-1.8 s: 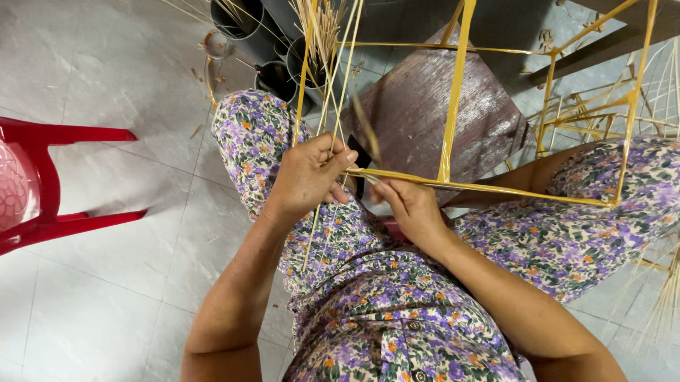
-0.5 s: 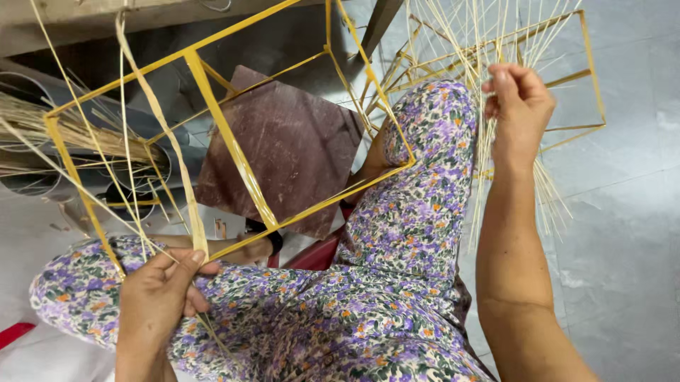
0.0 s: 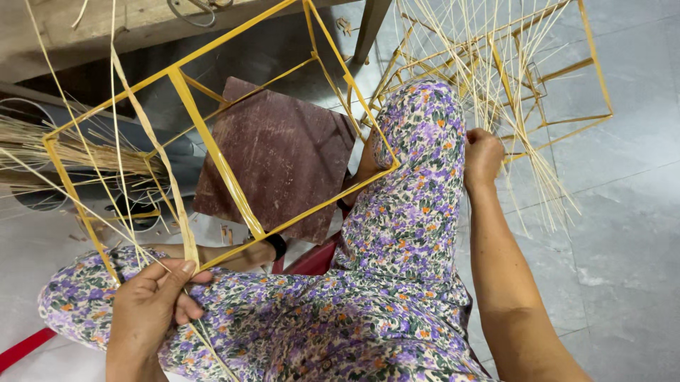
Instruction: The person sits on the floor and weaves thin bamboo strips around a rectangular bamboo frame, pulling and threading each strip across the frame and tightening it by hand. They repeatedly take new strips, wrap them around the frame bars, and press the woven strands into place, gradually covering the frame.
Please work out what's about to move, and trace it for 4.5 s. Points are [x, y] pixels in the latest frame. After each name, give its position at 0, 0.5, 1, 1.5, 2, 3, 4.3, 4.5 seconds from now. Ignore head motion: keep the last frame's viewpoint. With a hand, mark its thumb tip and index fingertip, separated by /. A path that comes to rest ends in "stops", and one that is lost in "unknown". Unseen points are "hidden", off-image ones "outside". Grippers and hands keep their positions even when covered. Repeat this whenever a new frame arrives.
yellow rectangular frame: [221, 138] [222, 144] [229, 155] [213, 170] [206, 177] [209, 155] [203, 157] [201, 155]
flat tan binding strip: [159, 154] [156, 160] [174, 193] [156, 212] [155, 219] [151, 197] [175, 194] [164, 177]
thin bamboo stick: [473, 111] [541, 81] [310, 158] [177, 189] [177, 218] [184, 223] [151, 229] [153, 225]
left hand: [186, 265]/[196, 268] [191, 266]/[197, 262] [197, 259]/[200, 263] [183, 259]/[190, 261] [180, 260]/[187, 262] [188, 260]/[199, 243] [196, 262]/[198, 263] [196, 258]/[199, 260]
right hand: [464, 129]/[467, 129] [528, 104]/[524, 98] [362, 60]/[364, 72] [156, 159]/[160, 165] [156, 196]/[162, 200] [227, 268]/[206, 237] [207, 225]/[196, 238] [252, 272]/[243, 250]

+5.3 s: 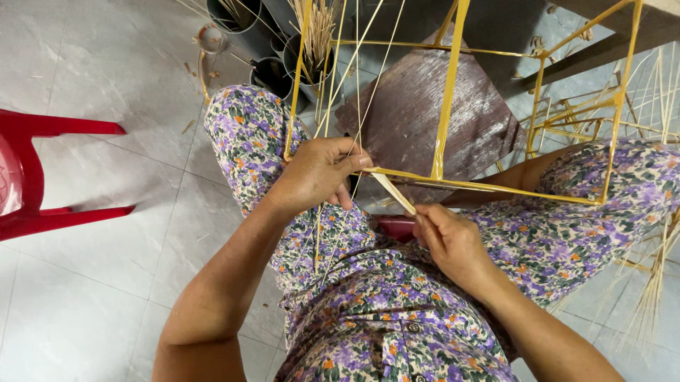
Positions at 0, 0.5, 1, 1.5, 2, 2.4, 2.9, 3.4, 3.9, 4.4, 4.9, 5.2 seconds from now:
yellow rectangular frame: [457, 80] [461, 73] [465, 81] [443, 68] [436, 71] [434, 72] [436, 73] [464, 84] [456, 89] [452, 97] [456, 90] [458, 86]
flat tan binding strip: [397, 195] [432, 124] [473, 46] [415, 56] [409, 54] [407, 56] [407, 58] [410, 85] [391, 91] [388, 105] [393, 90] [390, 80]
thin bamboo stick: [367, 111] [370, 115] [396, 78] [393, 64] [383, 69] [381, 70] [381, 74] [385, 92] [374, 95] [372, 101] [374, 95] [371, 106]
thin bamboo stick: hidden hidden hidden hidden hidden [660, 227] outside [599, 128] [415, 88] [399, 122] [395, 136] [395, 142]
left hand: [365, 159]/[366, 168] [350, 154]/[351, 128] [378, 166]/[379, 168] [364, 162]/[362, 167] [354, 162]/[354, 164] [355, 160]/[354, 166] [356, 162]/[356, 166] [381, 157]/[377, 165] [379, 152]/[376, 156] [380, 150]/[377, 155] [381, 154]/[377, 146] [375, 156]/[387, 152]
right hand: [419, 219]/[413, 216] [454, 131]/[421, 132] [515, 47]/[473, 44] [666, 220]/[667, 222] [630, 225]/[632, 231] [648, 229]/[644, 232] outside outside [425, 55]/[429, 59] [405, 100]/[411, 99] [405, 202]/[400, 178] [378, 168]/[384, 132]

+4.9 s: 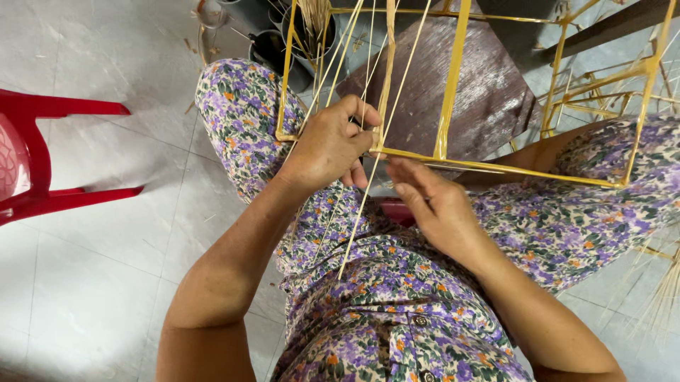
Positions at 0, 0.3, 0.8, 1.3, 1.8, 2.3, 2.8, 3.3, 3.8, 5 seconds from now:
yellow rectangular frame: [459, 62] [462, 57] [463, 57] [465, 57] [465, 54] [469, 53] [466, 56] [467, 54] [469, 50] [447, 38]
flat tan binding strip: [389, 64] [387, 52] [398, 163] [437, 171] [432, 72] [422, 97] [411, 178] [457, 130] [447, 82] [425, 29]
thin bamboo stick: [369, 69] [366, 82] [374, 84] [373, 83] [368, 84] [370, 84] [382, 87] [368, 96] [375, 85] [400, 16]
thin bamboo stick: [391, 115] [392, 121] [392, 113] [387, 100] [391, 95] [393, 96] [396, 99] [404, 102] [406, 100] [365, 55]
left hand: [375, 134]/[373, 126] [371, 137]/[384, 132] [384, 133]/[383, 143] [382, 158]/[380, 146] [390, 143]/[390, 145] [392, 147]/[393, 145] [382, 152]/[382, 150] [375, 190]/[372, 172] [393, 157]/[388, 111] [378, 146]/[376, 153]
right hand: [402, 186]/[397, 161] [374, 150]/[381, 111] [397, 169]/[386, 163] [443, 162]/[417, 178] [420, 191]/[419, 161] [405, 174]/[422, 130] [429, 200]/[423, 196] [480, 128]/[464, 139] [472, 89]/[439, 86] [657, 203]/[661, 213]

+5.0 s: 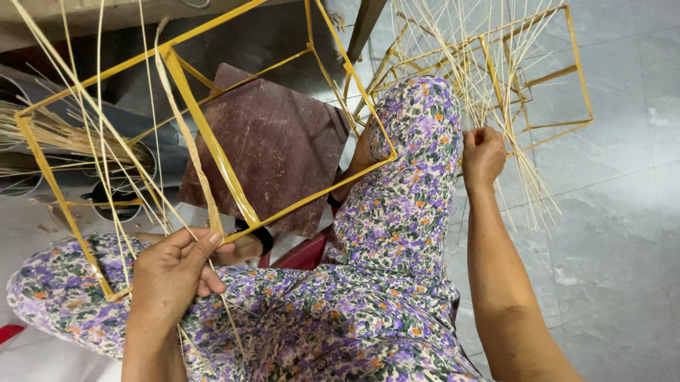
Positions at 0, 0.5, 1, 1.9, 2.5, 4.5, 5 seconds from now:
yellow rectangular frame: [210, 127] [210, 129] [208, 128] [209, 128] [208, 127] [218, 132] [222, 135]
flat tan binding strip: [186, 133] [187, 131] [187, 132] [187, 132] [186, 131] [201, 150] [196, 155]
thin bamboo stick: [156, 138] [157, 130] [156, 130] [156, 135] [153, 131] [160, 146] [168, 183]
thin bamboo stick: [149, 180] [150, 178] [150, 179] [149, 177] [148, 179] [170, 188] [197, 197]
thin bamboo stick: hidden hidden [485, 116] [495, 118] [491, 123] [512, 148] [267, 116]
left hand: [215, 235]/[222, 240] [216, 234]/[223, 238] [215, 235]/[222, 239] [216, 235]/[223, 239] [213, 235]/[221, 237] [221, 228]/[226, 227] [225, 219]/[225, 225]
right hand: [466, 128]/[474, 132] [479, 123]/[478, 125] [485, 121]/[484, 123] [499, 112]/[495, 112] [497, 112]/[497, 114] [551, 90]/[549, 87] [298, 33]/[294, 42]

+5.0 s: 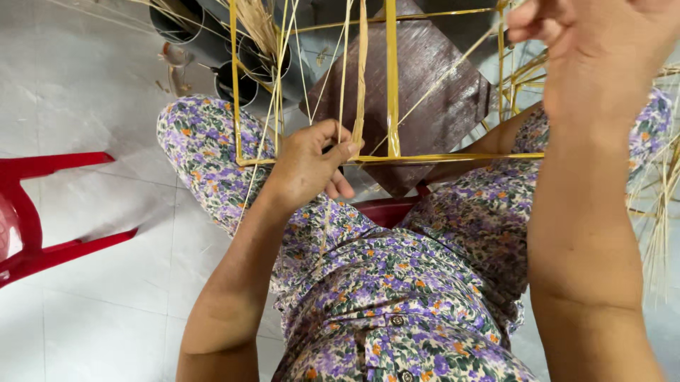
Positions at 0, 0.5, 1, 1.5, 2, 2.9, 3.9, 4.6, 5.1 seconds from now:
yellow rectangular frame: [398, 58] [398, 67] [396, 73] [399, 64] [401, 60] [401, 57] stops
flat tan binding strip: [362, 69] [357, 80] [361, 91] [354, 79] [367, 164] [383, 74] [413, 175] [431, 174] [411, 127]
thin bamboo stick: [341, 111] [342, 111] [347, 115] [344, 114] [347, 108] [350, 103] [356, 105] [370, 104] [346, 90]
thin bamboo stick: [467, 55] [379, 83] [364, 139] [367, 128] [370, 123] [354, 108] [369, 110] [354, 101] [381, 91]
left hand: [356, 144]/[351, 150] [355, 142]/[352, 145] [354, 142]/[353, 140] [352, 143]/[361, 134] [362, 143]/[363, 150] [369, 149]/[360, 147] [346, 143]/[351, 128] [361, 162]/[365, 152] [356, 147]/[365, 117]
right hand: outside [386, 50]/[390, 51] [385, 175]/[378, 175] [366, 179]/[376, 131] [365, 175]/[359, 177] [422, 116]/[403, 120] [426, 177]/[417, 191] [417, 138]/[403, 145] [405, 99]/[390, 110]

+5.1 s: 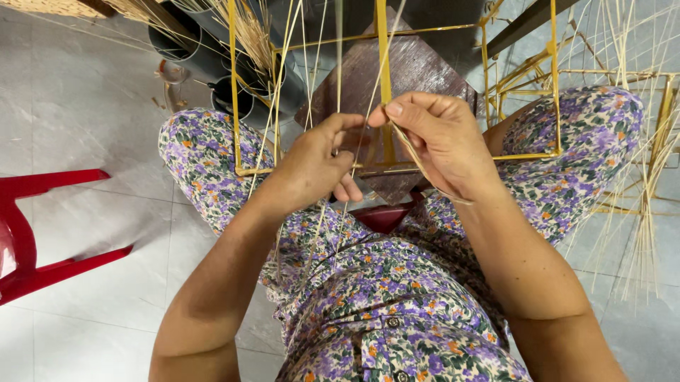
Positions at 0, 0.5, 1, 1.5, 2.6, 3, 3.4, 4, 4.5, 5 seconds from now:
yellow rectangular frame: [391, 66] [383, 63] [373, 60] [373, 64] [391, 71] [391, 76] [391, 82] [388, 81] [390, 75] [390, 59]
flat tan binding strip: [402, 133] [365, 77] [360, 67] [356, 69] [359, 88] [362, 88] [368, 97] [368, 95] [349, 87] [392, 138]
thin bamboo stick: [339, 101] [331, 91] [330, 78] [329, 82] [320, 110] [327, 106] [332, 107] [335, 103] [335, 101] [351, 66]
thin bamboo stick: [372, 101] [339, 93] [333, 61] [333, 65] [357, 114] [361, 113] [363, 120] [366, 121] [367, 116] [349, 46]
thin bamboo stick: hidden hidden hidden [628, 163] [499, 60] [426, 69] [380, 127] [375, 165] [378, 154] [401, 105]
left hand: [350, 154]/[358, 125] [362, 160]/[360, 167] [352, 160]/[348, 163] [348, 158]/[345, 161] [364, 151]/[360, 154] [366, 150]/[360, 154] [366, 150]/[364, 148] [369, 147]/[361, 135] [373, 144]/[376, 137] [395, 119]/[388, 123]
right hand: [395, 107]/[382, 118] [442, 90]/[418, 88] [602, 161]/[609, 160] [618, 166]/[611, 167] outside/[573, 27] [461, 16]/[459, 30] [407, 91]/[408, 93] [378, 195]/[381, 211] [384, 198]/[380, 170] [368, 156]/[367, 160]

